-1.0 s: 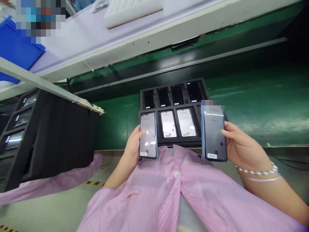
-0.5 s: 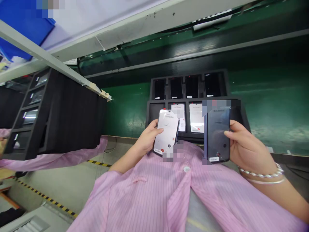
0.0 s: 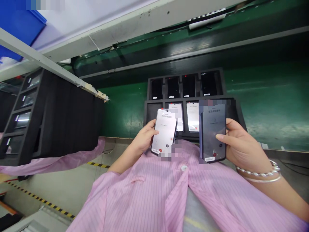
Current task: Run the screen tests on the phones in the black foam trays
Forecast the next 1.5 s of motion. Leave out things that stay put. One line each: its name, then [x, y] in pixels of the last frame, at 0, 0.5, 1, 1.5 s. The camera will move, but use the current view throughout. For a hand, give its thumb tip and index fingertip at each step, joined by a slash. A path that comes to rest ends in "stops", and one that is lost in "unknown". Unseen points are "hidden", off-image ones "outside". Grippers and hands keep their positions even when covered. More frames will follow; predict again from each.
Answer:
left hand: [161, 132]/[162, 121] [160, 132]/[161, 120] [161, 131]/[159, 121] [164, 141]/[161, 121]
right hand: [212, 137]/[216, 123] [218, 131]/[221, 123] [220, 127]/[220, 124] [228, 136]/[216, 124]

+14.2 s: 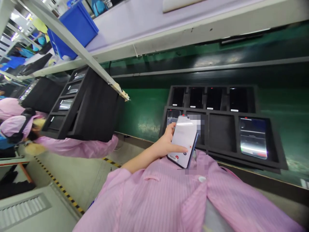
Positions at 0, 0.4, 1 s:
blue smartphone with lit screen: hidden [249, 144] [227, 146]
left hand: [189, 151]/[178, 124] [188, 157]/[182, 124] [177, 139]/[181, 123]

